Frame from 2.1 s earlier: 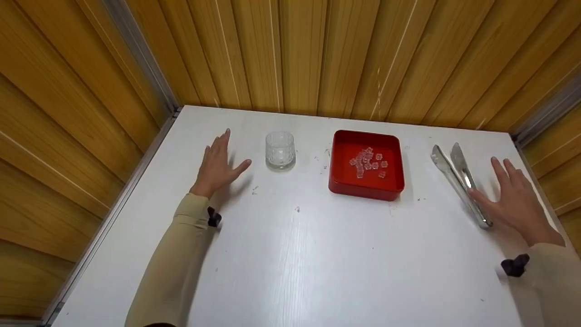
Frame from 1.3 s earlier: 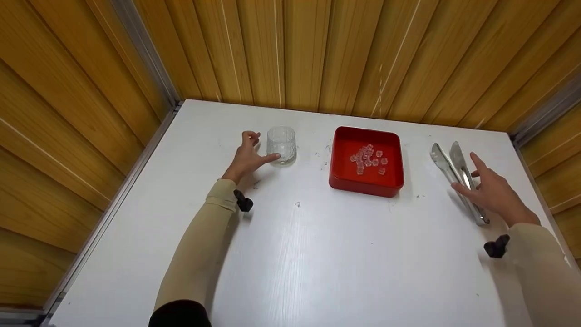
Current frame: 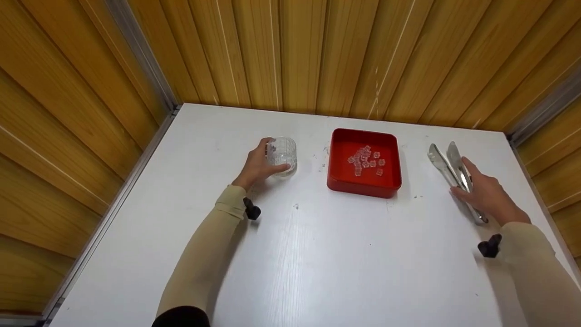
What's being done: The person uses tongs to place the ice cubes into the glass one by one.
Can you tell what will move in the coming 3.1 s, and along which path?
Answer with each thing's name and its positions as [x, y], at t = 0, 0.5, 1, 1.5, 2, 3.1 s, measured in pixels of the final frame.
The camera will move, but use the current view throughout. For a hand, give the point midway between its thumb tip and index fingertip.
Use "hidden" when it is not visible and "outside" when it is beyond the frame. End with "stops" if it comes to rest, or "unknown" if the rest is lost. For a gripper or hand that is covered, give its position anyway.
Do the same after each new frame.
clear textured glass: [282, 156] [290, 173] [305, 193] [316, 203] [319, 205] [340, 215]
metal tongs: [458, 180] [462, 178] [464, 169] [467, 166] [471, 155] [430, 136]
left hand: [287, 155] [296, 173] [312, 195] [324, 205] [329, 208] [350, 217]
right hand: [461, 177] [466, 176] [472, 175] [476, 172] [478, 163] [434, 144]

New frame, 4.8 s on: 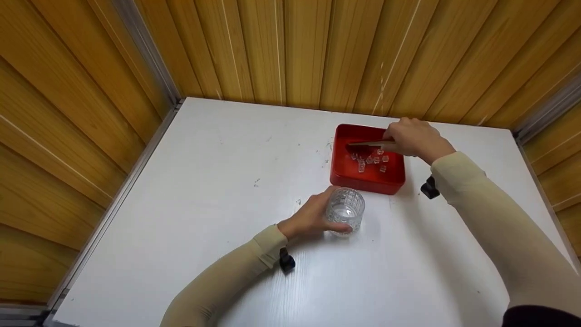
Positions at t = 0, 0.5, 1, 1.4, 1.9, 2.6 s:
metal tongs: [387, 144] [381, 145] [381, 145] [388, 142] [402, 137] [413, 138]
clear ice cube: [354, 156] [354, 156] [353, 155] [353, 154] [362, 147] hidden
right hand: [389, 152] [383, 154] [381, 153] [388, 149] [402, 146] [415, 146]

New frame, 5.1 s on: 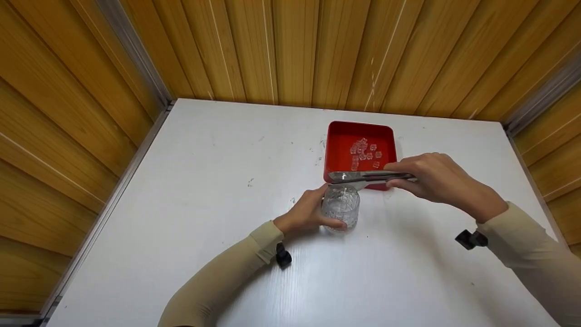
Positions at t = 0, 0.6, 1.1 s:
metal tongs: [388, 176] [397, 161] [397, 144]
right hand: [391, 185] [398, 169] [400, 151]

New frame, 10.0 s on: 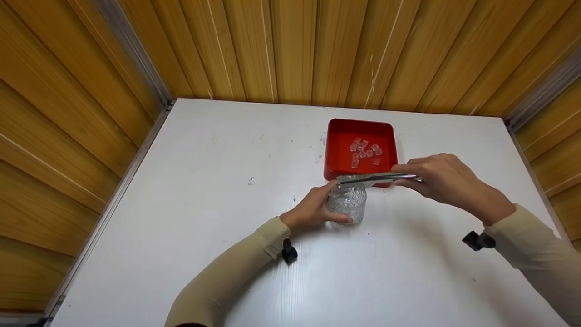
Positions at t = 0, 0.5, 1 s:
metal tongs: [396, 176] [397, 168] [401, 149]
right hand: [399, 185] [401, 175] [403, 156]

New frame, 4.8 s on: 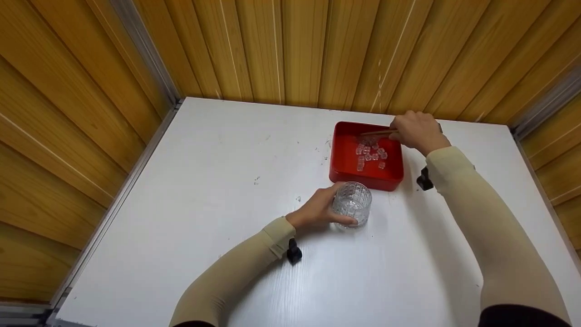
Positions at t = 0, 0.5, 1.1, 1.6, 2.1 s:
metal tongs: [398, 131] [399, 131] [406, 130] [412, 130] [417, 139]
right hand: [396, 138] [397, 138] [406, 138] [413, 137] [417, 147]

